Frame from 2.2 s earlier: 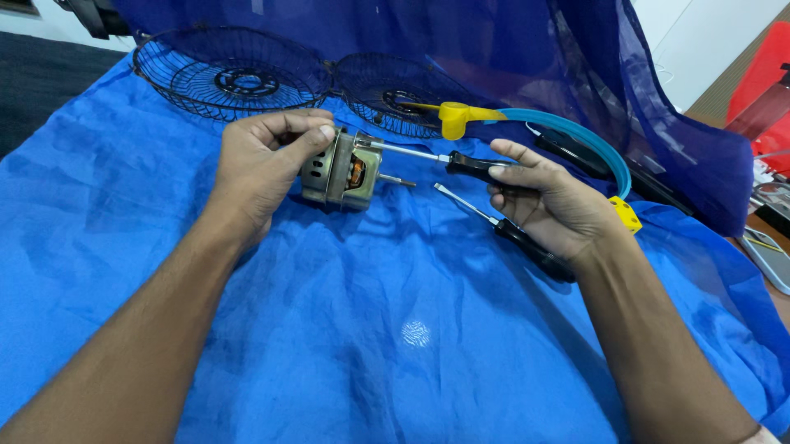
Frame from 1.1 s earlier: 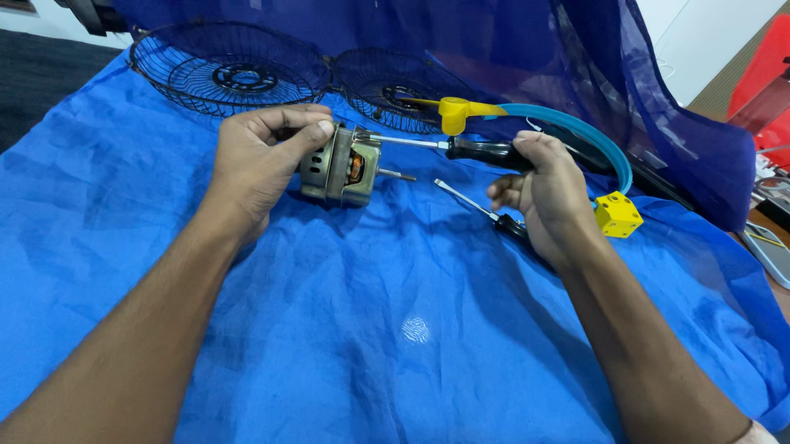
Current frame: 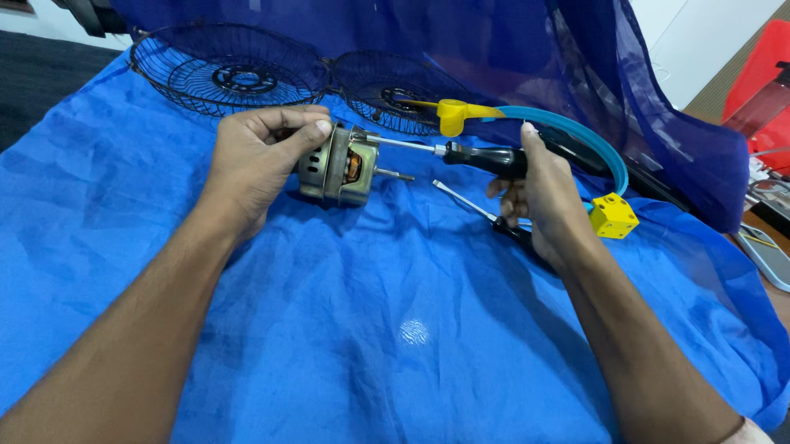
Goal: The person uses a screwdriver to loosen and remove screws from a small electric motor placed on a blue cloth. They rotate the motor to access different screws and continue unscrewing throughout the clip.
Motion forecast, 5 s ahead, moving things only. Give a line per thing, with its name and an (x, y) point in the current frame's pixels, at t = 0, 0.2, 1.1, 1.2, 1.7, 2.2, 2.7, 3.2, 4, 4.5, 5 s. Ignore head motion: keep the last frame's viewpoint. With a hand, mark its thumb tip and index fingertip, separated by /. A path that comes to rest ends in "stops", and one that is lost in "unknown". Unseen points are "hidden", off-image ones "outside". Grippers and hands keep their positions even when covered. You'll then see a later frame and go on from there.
large black-handled screwdriver: (462, 154) (455, 143) (468, 143) (468, 145) (466, 152) (464, 151) (456, 144) (458, 140) (453, 140) (451, 132) (448, 134)
left hand: (325, 125)/(328, 119) (317, 120)/(321, 114) (327, 133)/(332, 121) (328, 133)/(331, 121) (325, 134)/(333, 128) (323, 135)/(331, 127) (316, 129)/(322, 123) (316, 128)/(323, 125) (312, 125)/(319, 119) stops
right hand: (526, 132)/(503, 160) (515, 126)/(508, 142) (532, 123)/(512, 143) (535, 122)/(513, 141) (538, 129)/(507, 168) (521, 124)/(506, 151) (533, 127)/(505, 144) (527, 135)/(511, 132) (529, 131)/(510, 137) (518, 122)/(519, 124) (518, 118)/(500, 139)

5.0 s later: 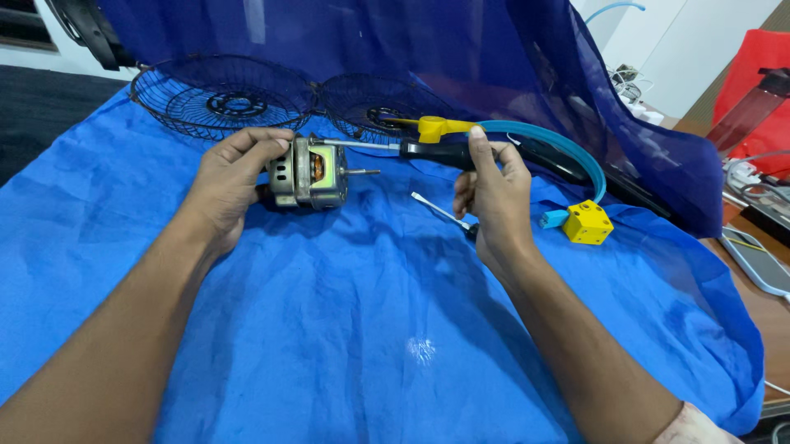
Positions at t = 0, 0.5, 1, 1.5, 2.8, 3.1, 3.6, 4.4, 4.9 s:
small metal electric motor: (306, 173) (312, 176) (312, 180) (310, 180) (335, 184) (335, 183) (311, 159) (311, 154) (337, 166)
large black-handled screwdriver: (416, 150) (421, 156) (423, 162) (421, 162) (422, 131) (407, 134) (401, 143) (399, 138) (410, 148)
left hand: (283, 143)/(290, 140) (288, 149)/(295, 141) (290, 148)/(296, 141) (290, 148)/(298, 141) (311, 176)/(302, 156) (306, 166)/(298, 149) (271, 141)/(270, 148) (273, 146)/(269, 149) (297, 142)/(293, 122)
right hand: (479, 134)/(467, 154) (482, 137)/(479, 157) (497, 151)/(483, 172) (485, 135)/(486, 169) (477, 142)/(451, 162) (470, 142)/(437, 163) (465, 141)/(453, 142) (463, 136)/(462, 125) (480, 133)/(478, 126)

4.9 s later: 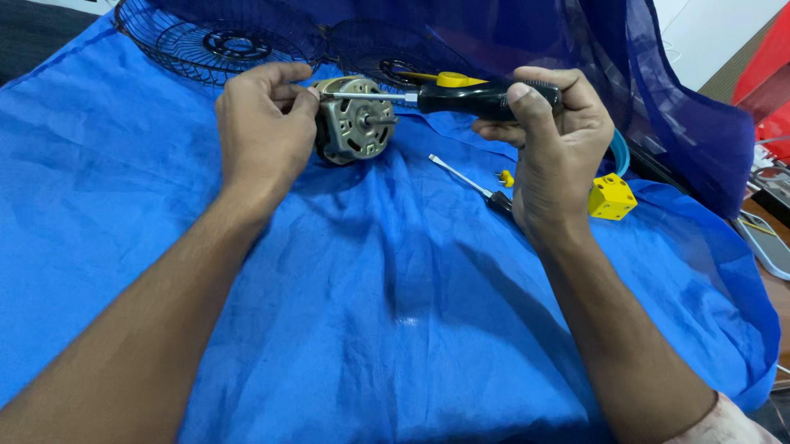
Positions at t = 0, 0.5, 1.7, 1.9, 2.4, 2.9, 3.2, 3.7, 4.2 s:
small metal electric motor: (352, 120) (319, 119) (333, 116) (334, 116) (334, 117) (331, 118) (334, 116) stops
large black-handled screwdriver: (438, 100) (426, 90) (411, 118) (410, 118) (409, 118) (404, 145) (416, 140) (413, 145) (417, 151)
left hand: (309, 89)/(305, 66) (283, 80)/(253, 39) (301, 97)/(297, 70) (301, 98)/(296, 70) (301, 99)/(297, 72) (297, 100)/(297, 71) (303, 98)/(291, 69) (304, 95)/(296, 80) (307, 97)/(297, 85)
right hand: (520, 85)/(518, 77) (511, 93)/(520, 77) (478, 120)/(495, 106) (479, 120)/(497, 106) (477, 114)/(493, 111) (420, 168)/(438, 166) (432, 157)/(446, 161) (434, 154)/(448, 175) (442, 148)/(449, 182)

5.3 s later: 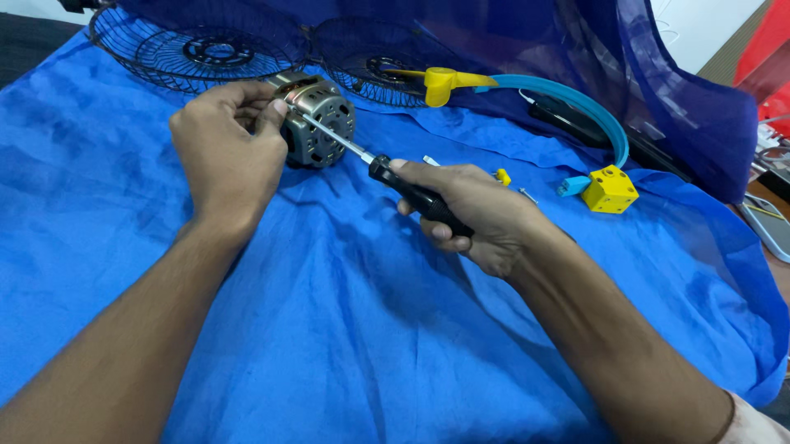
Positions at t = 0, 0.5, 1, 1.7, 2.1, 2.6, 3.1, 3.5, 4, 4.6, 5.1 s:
large black-handled screwdriver: (386, 171) (392, 171) (401, 164) (398, 158) (399, 153) (402, 149) (402, 151) (398, 148) (405, 148) (407, 155) (409, 153)
left hand: (281, 102)/(272, 89) (283, 104)/(273, 96) (283, 103)/(271, 98) (283, 105)/(273, 97) (284, 103)/(274, 95) (284, 102)/(274, 97) (286, 103)/(276, 95) (282, 102)/(270, 95) (288, 110)/(280, 101) (292, 113)/(283, 103) (289, 112)/(260, 64)
right hand: (405, 170)/(400, 191) (395, 192)/(403, 192) (420, 177)/(427, 184) (416, 190)/(416, 150) (418, 173)/(418, 142) (425, 177)/(439, 160) (424, 176)/(435, 161) (430, 175)/(436, 153) (456, 140)/(436, 157) (443, 150)/(431, 152) (449, 147)/(427, 152)

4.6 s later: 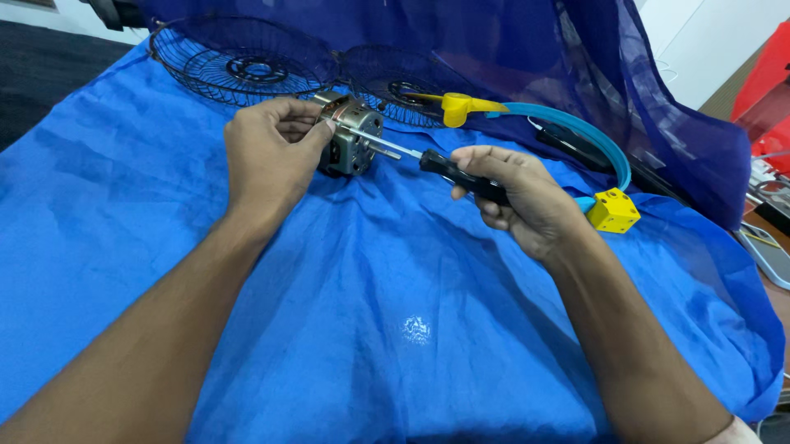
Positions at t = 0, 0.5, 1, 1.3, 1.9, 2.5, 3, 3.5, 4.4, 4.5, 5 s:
large black-handled screwdriver: (434, 163) (437, 161) (439, 156) (432, 163) (443, 146) (442, 148) (435, 163) (438, 153) (435, 165) (439, 160) (438, 169)
left hand: (330, 120)/(321, 111) (328, 119)/(304, 75) (328, 114)/(299, 94) (324, 112)/(282, 88) (327, 113)/(288, 89) (331, 112)/(298, 95) (330, 114)/(296, 100) stops
right hand: (470, 159)/(457, 161) (476, 156)/(454, 161) (481, 150)/(460, 152) (466, 163)/(450, 160) (470, 163)/(470, 159) (467, 167)/(472, 159) (462, 160)/(444, 165) (460, 157)/(477, 120) (466, 160)/(453, 149) (457, 167)/(460, 134) (451, 177)/(452, 149)

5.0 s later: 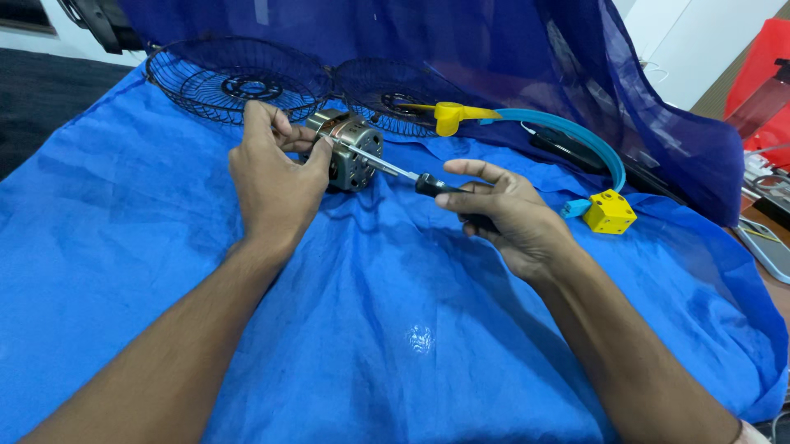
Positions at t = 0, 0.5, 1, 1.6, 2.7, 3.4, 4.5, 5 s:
left hand: (324, 136)/(286, 130) (327, 139)/(290, 131) (325, 139)/(292, 138) (327, 140)/(296, 140) (323, 137)/(297, 138) (322, 141)/(292, 140) (326, 138)/(321, 128) (325, 141)/(306, 114)
right hand: (442, 194)/(443, 166) (451, 194)/(453, 167) (458, 185)/(458, 166) (459, 177)/(440, 191) (452, 185)/(427, 184) (446, 188)/(446, 171) (467, 206)/(465, 168) (466, 196)/(471, 166)

